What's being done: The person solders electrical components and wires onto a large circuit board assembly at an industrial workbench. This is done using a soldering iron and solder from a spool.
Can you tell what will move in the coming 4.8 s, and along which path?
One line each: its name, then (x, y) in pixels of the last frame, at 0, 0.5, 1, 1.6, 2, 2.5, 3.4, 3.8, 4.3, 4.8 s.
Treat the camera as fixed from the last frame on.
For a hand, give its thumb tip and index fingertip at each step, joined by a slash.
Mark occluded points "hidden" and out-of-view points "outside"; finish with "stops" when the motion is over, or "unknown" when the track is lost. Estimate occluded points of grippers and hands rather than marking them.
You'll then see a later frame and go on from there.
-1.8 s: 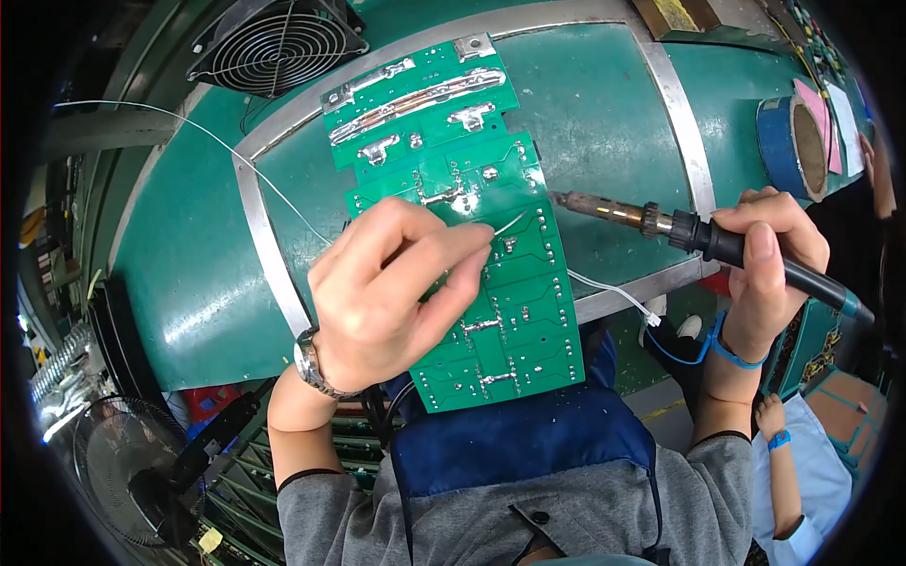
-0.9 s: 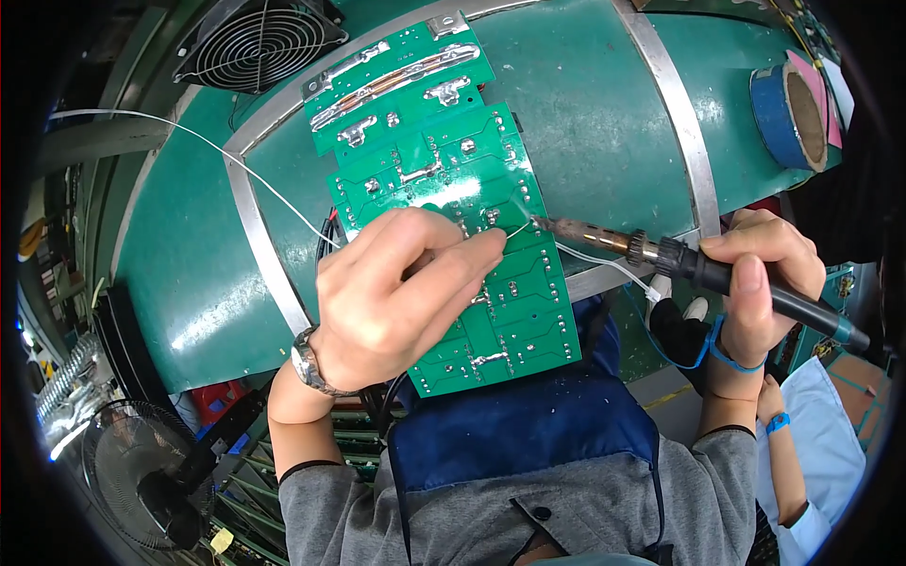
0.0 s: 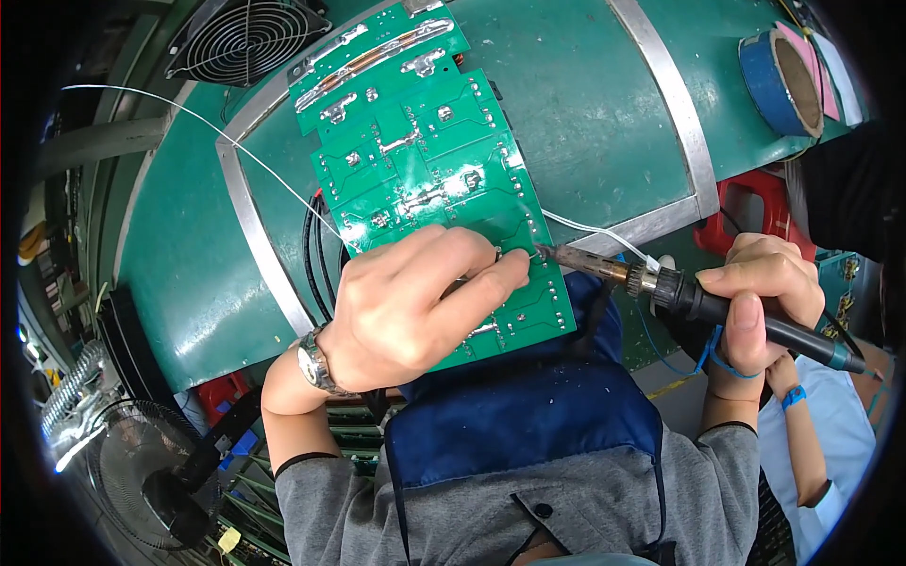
soldering iron with black handle: (674, 291) (676, 322) (676, 351) (779, 214) (831, 150) (700, 170) (619, 174) (620, 206) (639, 244) (652, 278)
length of silver solder wire: (272, 173) (286, 206) (293, 242) (242, 162) (213, 140) (210, 138) (235, 141) (246, 149) (253, 158) (258, 168)
left hand: (493, 287)/(516, 263) (500, 313)/(527, 294) (508, 343)/(534, 323) (464, 232)/(491, 202) (415, 173)/(422, 148) (408, 139)/(406, 109) (415, 154)/(436, 116) (435, 179)/(447, 147) (446, 204)/(467, 174) (458, 228)/(479, 198)
right hand: (727, 301)/(718, 276) (728, 337)/(716, 307) (724, 369)/(713, 336) (837, 257)/(810, 222) (839, 159)/(836, 143) (773, 215)/(749, 163) (676, 206)/(666, 169) (672, 242)/(666, 203) (691, 282)/(681, 237) (707, 328)/(693, 277)

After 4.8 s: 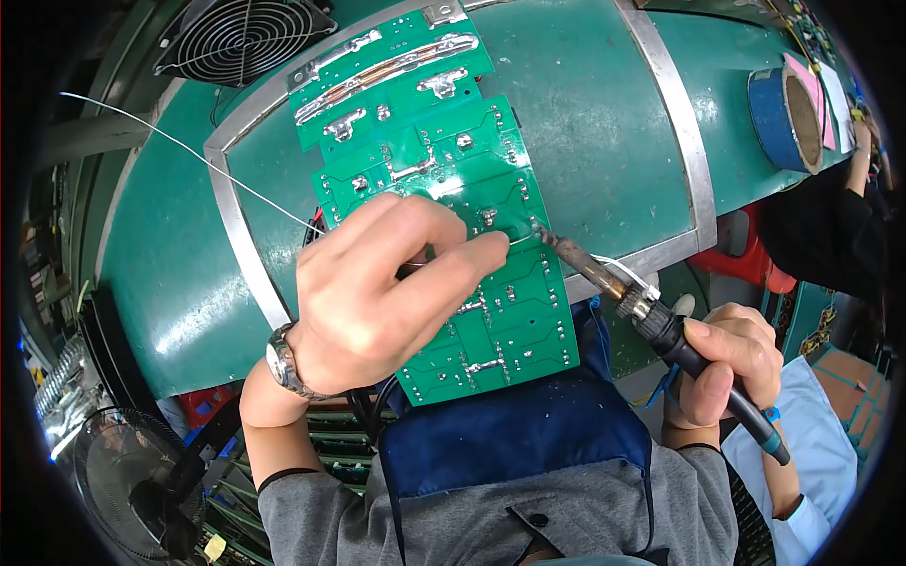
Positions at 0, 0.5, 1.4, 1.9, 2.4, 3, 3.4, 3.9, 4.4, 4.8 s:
soldering iron with black handle: (660, 324) (666, 341) (661, 385) (643, 392) (646, 409) (656, 423) (643, 429) (650, 432) (828, 230) (829, 216)
length of silver solder wire: (252, 191) (258, 200) (277, 284) (285, 261) (292, 278) (303, 317) (313, 333) (316, 321) (293, 283) (327, 263)
left hand: (466, 262)/(493, 237) (474, 278)/(500, 251) (491, 362)/(514, 346) (496, 333)/(523, 317) (505, 349)/(532, 335) (497, 374)/(529, 365) (509, 375)/(535, 368) (496, 365)/(521, 355) (512, 344)/(534, 339) (528, 346)/(560, 330)
right hand: (708, 375)/(697, 323) (696, 393)/(694, 344) (690, 431)/(690, 390) (673, 435)/(675, 396) (676, 454)/(674, 414) (674, 468)/(676, 428) (670, 467)/(669, 432) (676, 466)/(676, 431) (832, 263)/(838, 240) (841, 237)/(842, 220)

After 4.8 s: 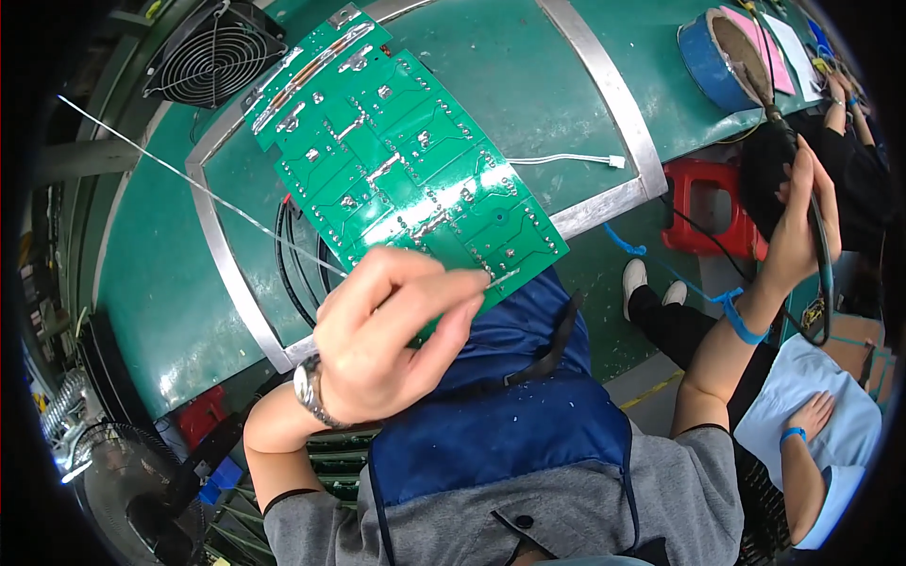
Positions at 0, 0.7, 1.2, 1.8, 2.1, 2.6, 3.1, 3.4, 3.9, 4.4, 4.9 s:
soldering iron with black handle: (784, 139) (695, 258) (670, 273) (341, 212) (300, 197) (347, 225) (348, 236) (329, 244) (352, 275) (390, 320) (404, 341)
length of silver solder wire: (265, 229) (268, 277) (176, 265) (169, 239) (177, 235) (295, 223) (177, 241) (194, 249) (200, 244) (206, 266) (219, 280)
left hand: (461, 304)/(482, 277) (455, 347)/(465, 323) (319, 294)/(304, 271) (260, 215)/(251, 199) (271, 209)/(262, 193) (284, 242)/(279, 234) (271, 221)/(261, 210) (291, 220)/(281, 207) (303, 241)/(292, 227) (313, 262)/(299, 245) (330, 284)/(315, 264)
right hand: (802, 155)/(801, 140) (743, 301)/(733, 251) (730, 348)/(716, 263) (322, 234)/(400, 173) (271, 219)/(343, 162) (309, 278)/(396, 210) (360, 272)/(368, 226) (334, 280)/(351, 232) (355, 318)/(380, 273) (401, 388)/(418, 331) (419, 413)/(431, 354)

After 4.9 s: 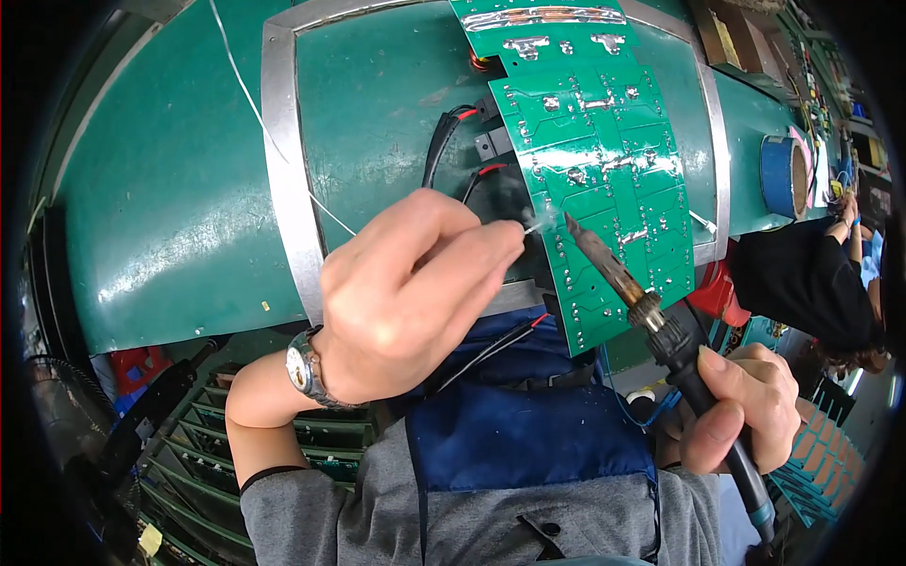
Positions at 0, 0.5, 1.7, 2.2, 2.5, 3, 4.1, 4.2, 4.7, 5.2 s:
soldering iron with black handle: (671, 341) (659, 369) (644, 416) (645, 432) (674, 430) (683, 238) (649, 247) (646, 250) (660, 288) (673, 322)
length of silver solder wire: (307, 188) (322, 194) (344, 229) (359, 246) (340, 242) (249, 93) (287, 101) (287, 99) (299, 108) (301, 151)
left hand: (495, 248)/(515, 222) (501, 272)/(527, 251) (516, 333)/(546, 316) (521, 352)/(552, 341) (501, 322)/(541, 311) (447, 136)/(468, 111) (473, 171)/(495, 148) (476, 174)/(498, 150) (480, 202)/(508, 182) (486, 239)/(511, 214)
right hand: (701, 402)/(712, 354) (690, 421)/(698, 376) (665, 462)/(680, 431) (661, 476)/(673, 444) (690, 480)/(701, 436) (760, 293)/(727, 238) (698, 305)/(696, 252) (693, 309)/(691, 254) (706, 342)/(703, 290) (716, 371)/(713, 324)

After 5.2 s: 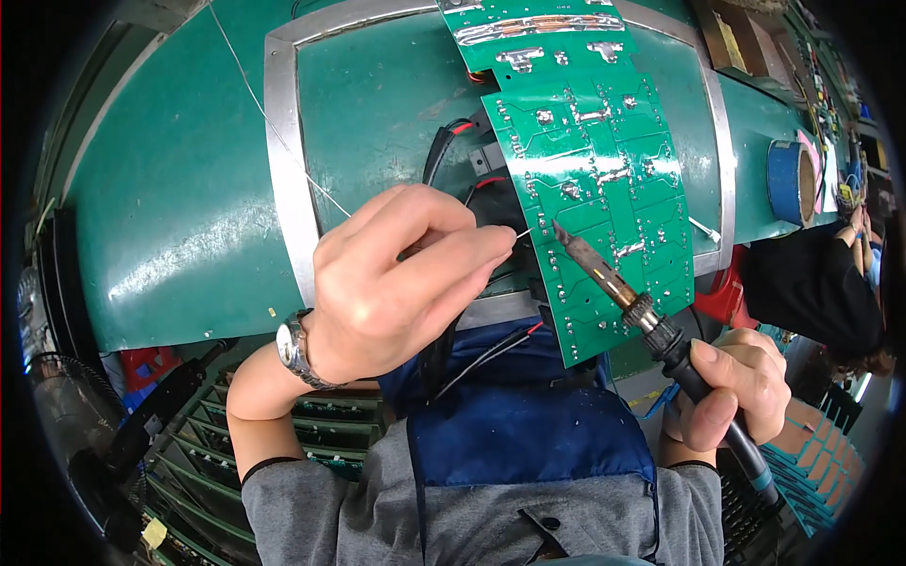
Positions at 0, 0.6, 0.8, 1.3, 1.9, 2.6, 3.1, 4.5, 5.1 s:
soldering iron with black handle: (665, 341) (666, 361) (665, 372) (642, 377) (652, 399) (628, 417) (658, 425) (640, 445) (822, 266)
length of silver solder wire: (300, 170) (314, 211) (311, 215) (324, 192) (335, 225) (480, 335) (306, 193) (331, 206) (267, 112)
left hand: (482, 255)/(504, 231) (487, 314)/(513, 300) (499, 319)/(514, 302) (506, 293)/(526, 276) (513, 321)/(527, 309) (456, 341)/(477, 339) (509, 352)/(516, 342) (512, 360)/(539, 355) (457, 298)/(460, 285)
right hand: (707, 393)/(707, 344) (705, 408)/(705, 362) (706, 417)/(702, 375) (671, 426)/(675, 387) (682, 444)/(685, 405) (642, 432)/(651, 419) (682, 459)/(686, 430) (653, 488)/(661, 454) (824, 280)/(827, 267)

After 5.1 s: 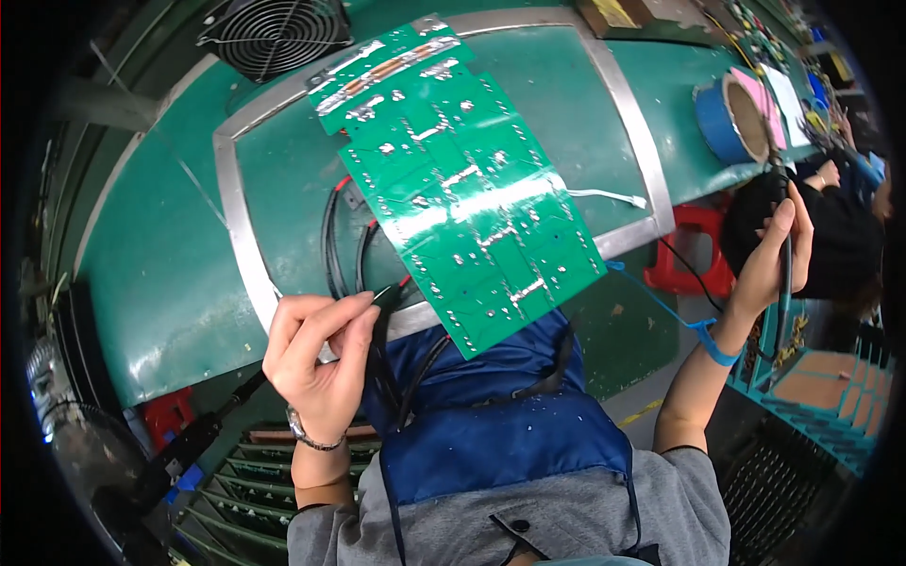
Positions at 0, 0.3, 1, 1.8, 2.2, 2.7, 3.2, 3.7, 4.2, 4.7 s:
soldering iron with black handle: (780, 187) (772, 168) (737, 164) (661, 146) (657, 150) (664, 149) (668, 155) (668, 200) (628, 220) (646, 167)
length of silver solder wire: (205, 198) (224, 184) (223, 191) (232, 195) (237, 195) (250, 202) (237, 182) (224, 148) (218, 86) (204, 89)
large green circuit board with cables: (453, 170) (453, 170) (453, 170) (453, 170) (453, 170) (453, 170) (453, 170) (453, 170) (458, 171) (472, 143)
left hand: (368, 309)/(360, 297) (369, 278)/(361, 262) (342, 245)/(331, 231) (349, 237)/(340, 226) (345, 242)/(338, 229) (349, 261)/(347, 238) (322, 262)/(321, 245) (291, 237)/(289, 223) (300, 84)/(300, 70) (299, 72)/(295, 77)
right hand: (786, 200)/(787, 185) (779, 181)/(778, 169) (768, 192)/(749, 163) (708, 169)/(677, 140) (706, 171)/(674, 144) (712, 170)/(678, 147) (726, 179)/(682, 149) (733, 290)/(683, 208) (585, 282)/(627, 239) (625, 215)/(652, 175)

